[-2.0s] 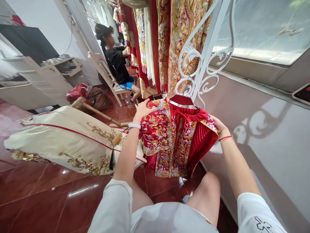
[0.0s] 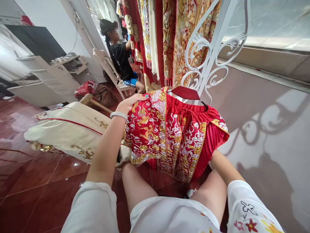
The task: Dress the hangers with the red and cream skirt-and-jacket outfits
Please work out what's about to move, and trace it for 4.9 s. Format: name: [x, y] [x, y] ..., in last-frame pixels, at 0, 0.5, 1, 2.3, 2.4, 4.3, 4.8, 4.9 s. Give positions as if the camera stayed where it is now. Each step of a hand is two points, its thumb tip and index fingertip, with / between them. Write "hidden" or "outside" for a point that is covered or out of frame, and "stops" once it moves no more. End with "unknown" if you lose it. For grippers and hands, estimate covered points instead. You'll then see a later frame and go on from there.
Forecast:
red embroidered jacket: [153, 128] [158, 128] [164, 128] [201, 120] [201, 121] [184, 122] stops
left hand: [149, 100]/[151, 100] [153, 104]/[154, 102] [160, 110]/[161, 105] [167, 86]/[166, 90] [171, 93]/[168, 97] unknown

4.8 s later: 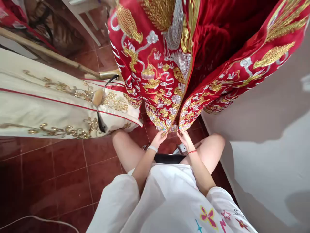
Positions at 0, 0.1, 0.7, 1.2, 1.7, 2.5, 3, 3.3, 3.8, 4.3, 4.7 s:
red embroidered jacket: [186, 71] [187, 74] [186, 82] [186, 83] [186, 82] [182, 82] [182, 82] [183, 84] stops
right hand: [178, 129]/[180, 130] [177, 133]/[179, 133] [175, 145]/[176, 140] [172, 145]/[175, 139] [172, 144]/[175, 139] [170, 143]/[172, 141] [171, 142]/[172, 141] [171, 142]/[173, 141] [171, 141]/[172, 139] [174, 141]/[176, 144] [173, 144]/[172, 147]

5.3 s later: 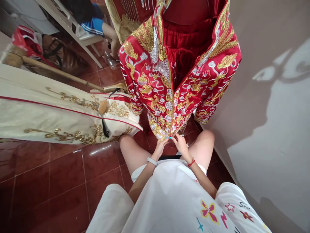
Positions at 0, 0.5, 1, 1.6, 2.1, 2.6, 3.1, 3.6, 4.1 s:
right hand: [171, 136]/[172, 140] [172, 137]/[172, 139] [169, 136]/[172, 140] [170, 129]/[173, 133] [170, 127]/[173, 132] [172, 115]/[174, 121] [185, 43]/[187, 49] [192, 26]/[191, 43] [223, 44]/[218, 42]

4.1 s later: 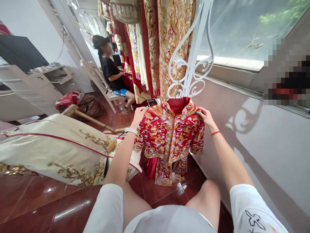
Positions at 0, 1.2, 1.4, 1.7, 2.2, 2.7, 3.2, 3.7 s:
left hand: [147, 106]/[146, 112] [162, 102]/[166, 101] [161, 101]/[166, 101] [162, 100]/[165, 100] [162, 99]/[160, 104] [147, 111]/[148, 112] [148, 117]/[143, 115] [147, 117]/[145, 113]
right hand: [196, 112]/[195, 110] [186, 100]/[182, 99] [183, 99]/[181, 99] [181, 97]/[179, 97] [185, 100]/[183, 98] [199, 107]/[199, 109] [197, 120]/[199, 118] [201, 122]/[200, 121]

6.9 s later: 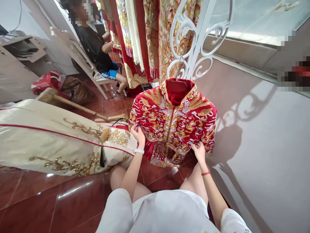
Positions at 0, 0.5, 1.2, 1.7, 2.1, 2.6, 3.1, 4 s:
wooden hanger with black ends: [105, 135] [105, 135] [105, 135] [105, 135] [105, 138] [109, 125] [135, 118] [179, 84]
left hand: [139, 127]/[136, 124] [141, 119]/[137, 107] [146, 114]/[137, 100] [136, 110]/[128, 100] [108, 154]/[107, 155] [107, 156]/[108, 155] unknown
right hand: [193, 142]/[195, 140] [208, 107]/[206, 106] [207, 107]/[208, 98] [210, 106]/[209, 102] [212, 118]/[211, 115] [212, 115]/[213, 105] [194, 118]/[197, 99] [226, 95]/[224, 95]

